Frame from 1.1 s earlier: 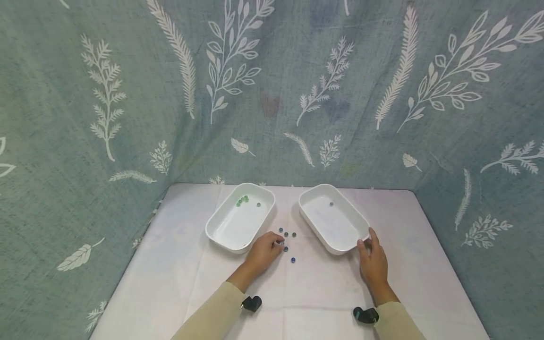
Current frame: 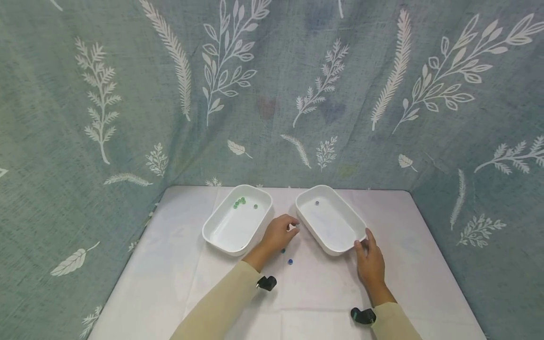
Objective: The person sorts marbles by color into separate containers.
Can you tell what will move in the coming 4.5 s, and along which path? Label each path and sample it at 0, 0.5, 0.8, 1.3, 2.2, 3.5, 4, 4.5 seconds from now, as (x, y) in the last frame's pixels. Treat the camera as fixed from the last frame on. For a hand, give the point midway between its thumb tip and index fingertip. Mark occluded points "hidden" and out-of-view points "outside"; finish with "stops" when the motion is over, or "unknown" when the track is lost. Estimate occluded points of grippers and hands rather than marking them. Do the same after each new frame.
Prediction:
blue glass marble: (294, 226) (299, 214) (301, 213) (299, 209) (300, 206) (330, 208) stops
left hand: (289, 225) (293, 214) (294, 215) (292, 209) (293, 206) (291, 217) (289, 233) (280, 246)

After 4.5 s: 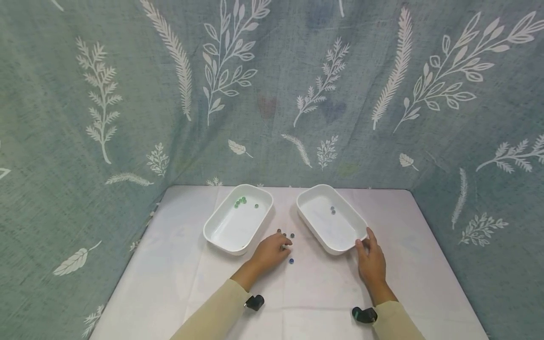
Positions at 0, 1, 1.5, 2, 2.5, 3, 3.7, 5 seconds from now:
blue glass marble: hidden (284, 248) (287, 242) (290, 231) (298, 217) (301, 212) (301, 205) (301, 203)
left hand: (281, 246) (277, 248) (282, 240) (285, 230) (292, 217) (294, 212) (293, 205) (291, 205)

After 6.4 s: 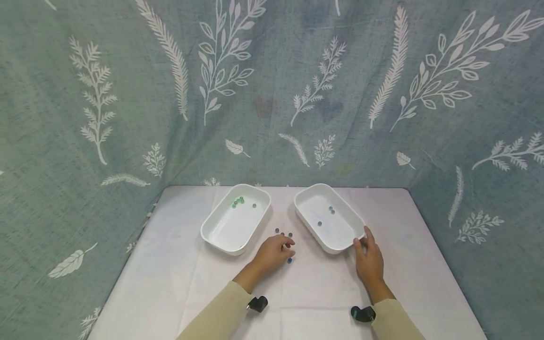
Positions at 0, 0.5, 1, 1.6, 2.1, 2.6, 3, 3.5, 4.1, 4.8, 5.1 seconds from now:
bright blue glass marble: (290, 260) (290, 260) (289, 259) (288, 255) (293, 232) (302, 219) (304, 212) (298, 207) (295, 206) (307, 207) (307, 207)
left hand: (284, 247) (281, 257) (281, 259) (282, 254) (287, 231) (295, 219) (298, 212) (293, 208) (291, 207) (290, 210) (286, 217)

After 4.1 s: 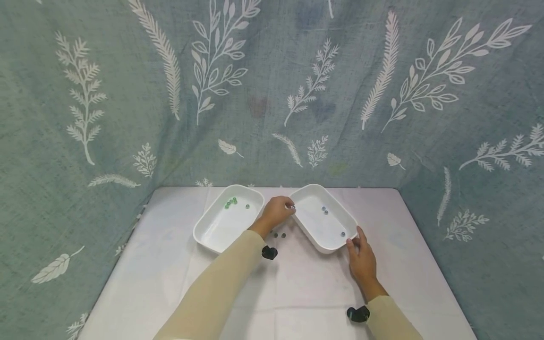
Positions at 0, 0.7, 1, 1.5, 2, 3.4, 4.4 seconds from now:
bright blue glass marble: (292, 207) (326, 223) stops
blue glass marble: (270, 231) (270, 231) (270, 231) (270, 231) (270, 231) (273, 232) (289, 216)
left hand: (284, 207) (284, 210) (280, 217) (270, 230) (266, 232) (268, 233) (283, 216)

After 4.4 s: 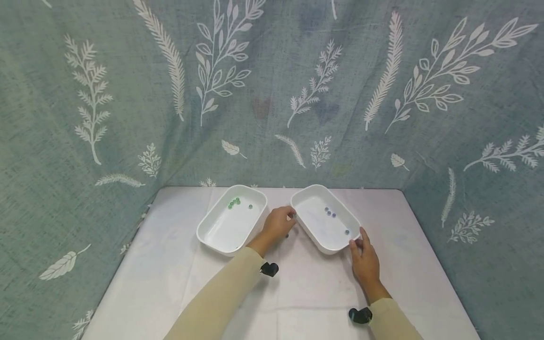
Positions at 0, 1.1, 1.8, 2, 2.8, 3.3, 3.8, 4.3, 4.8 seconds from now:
blue glass marble: (292, 216) (298, 211) (319, 201) (319, 201) hidden hidden hidden hidden hidden
blue glass marble: (278, 235) (278, 235) (278, 235) (278, 235) (278, 235) (278, 234) (278, 234) (281, 234) (286, 225)
left hand: (286, 216) (291, 211) (290, 212) (290, 214) (272, 233) (271, 234) (272, 235) (274, 234) (280, 223)

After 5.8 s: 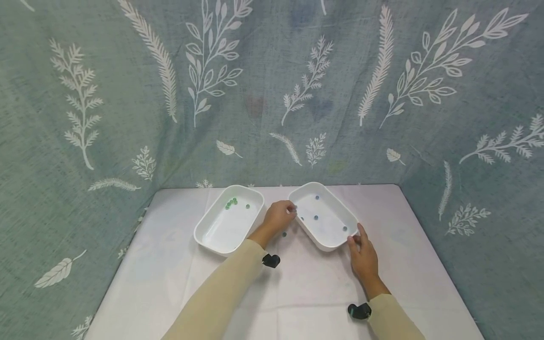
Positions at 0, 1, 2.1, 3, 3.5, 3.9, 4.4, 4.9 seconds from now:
blue glass marble: (292, 210) (308, 200) hidden hidden hidden hidden hidden hidden
blue glass marble: (284, 234) (284, 234) (284, 234) (282, 232) (285, 230) (287, 223) (288, 211) (289, 205)
left hand: (286, 210) (289, 210) (278, 231) (276, 233) (278, 230) (280, 222) (282, 212) (283, 206)

